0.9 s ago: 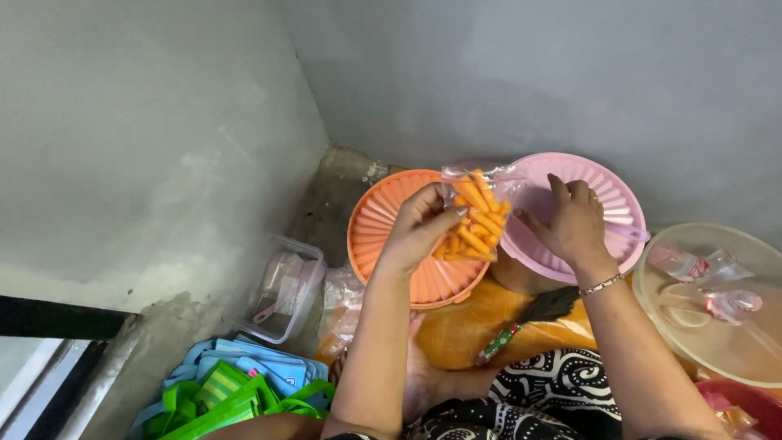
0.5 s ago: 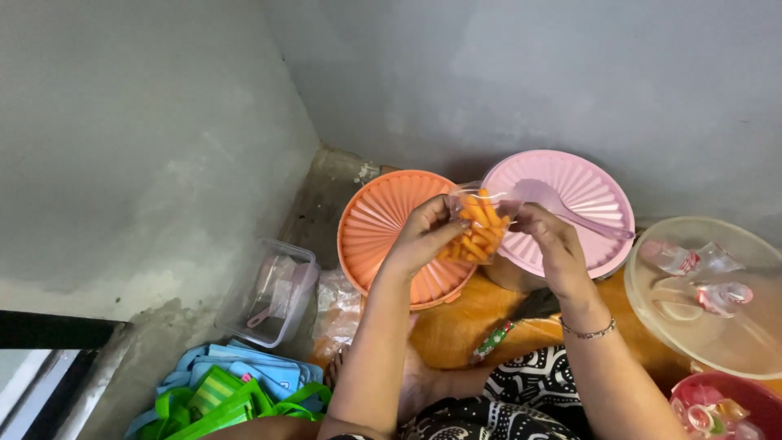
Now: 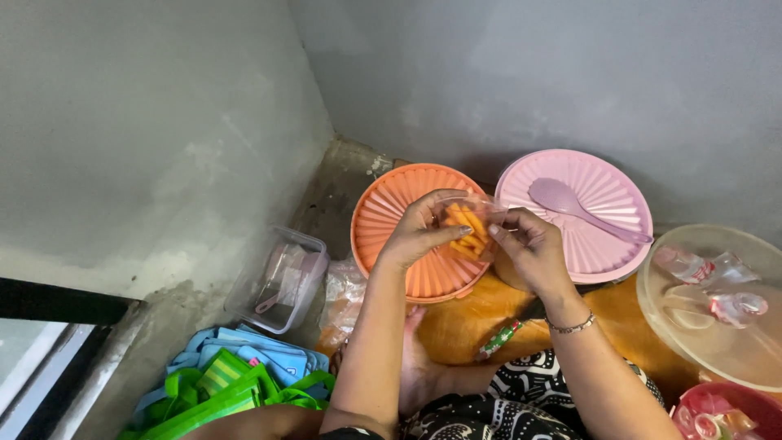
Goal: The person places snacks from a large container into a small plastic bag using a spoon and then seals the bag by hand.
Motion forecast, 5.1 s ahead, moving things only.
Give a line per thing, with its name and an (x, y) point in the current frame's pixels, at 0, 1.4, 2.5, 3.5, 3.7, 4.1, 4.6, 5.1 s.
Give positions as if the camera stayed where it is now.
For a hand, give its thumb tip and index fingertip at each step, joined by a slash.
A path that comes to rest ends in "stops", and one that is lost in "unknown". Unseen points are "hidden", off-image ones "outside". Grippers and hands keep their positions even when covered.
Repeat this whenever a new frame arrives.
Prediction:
small clear plastic bag of orange snack sticks: (468, 229) (485, 241) (492, 256) (495, 261) (495, 261) (491, 253) stops
left hand: (469, 230)/(466, 190) (492, 228)/(492, 220) (493, 235)/(493, 224) (499, 233)/(500, 225) (500, 232)/(502, 224) (492, 225)/(493, 221) (497, 223)/(497, 220) (494, 226)/(494, 228)
right hand: (489, 230)/(495, 215) (503, 230)/(504, 227) (521, 233)/(521, 239) (504, 234)/(508, 235) (508, 235)/(510, 235) (510, 234)/(515, 225) (508, 239)/(512, 235) (500, 240)/(505, 238)

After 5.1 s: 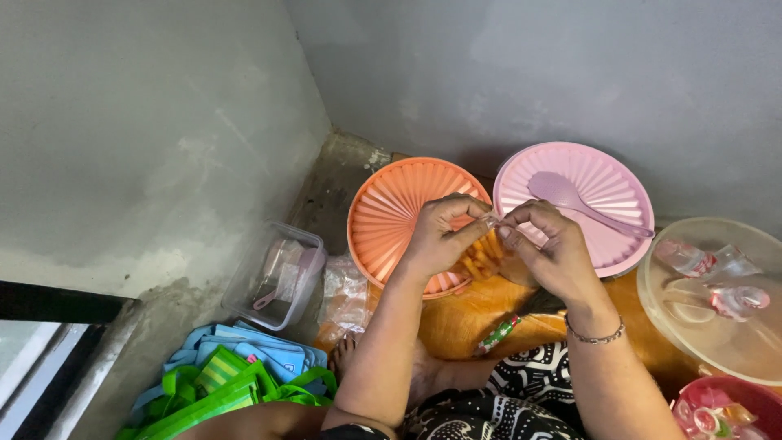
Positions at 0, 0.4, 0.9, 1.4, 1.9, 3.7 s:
small clear plastic bag of orange snack sticks: (485, 248) (485, 253) (492, 255) (502, 299) (517, 298) (408, 221)
left hand: (493, 220)/(493, 222) (489, 221)/(487, 220) (485, 224)/(480, 227) (517, 288)/(525, 269) (522, 288)/(505, 290) unknown
right hand: (499, 234)/(504, 232) (498, 231)/(505, 241) (539, 252)/(543, 263) (543, 286)/(538, 289) (571, 297)/(569, 297) (554, 353)/(561, 347)

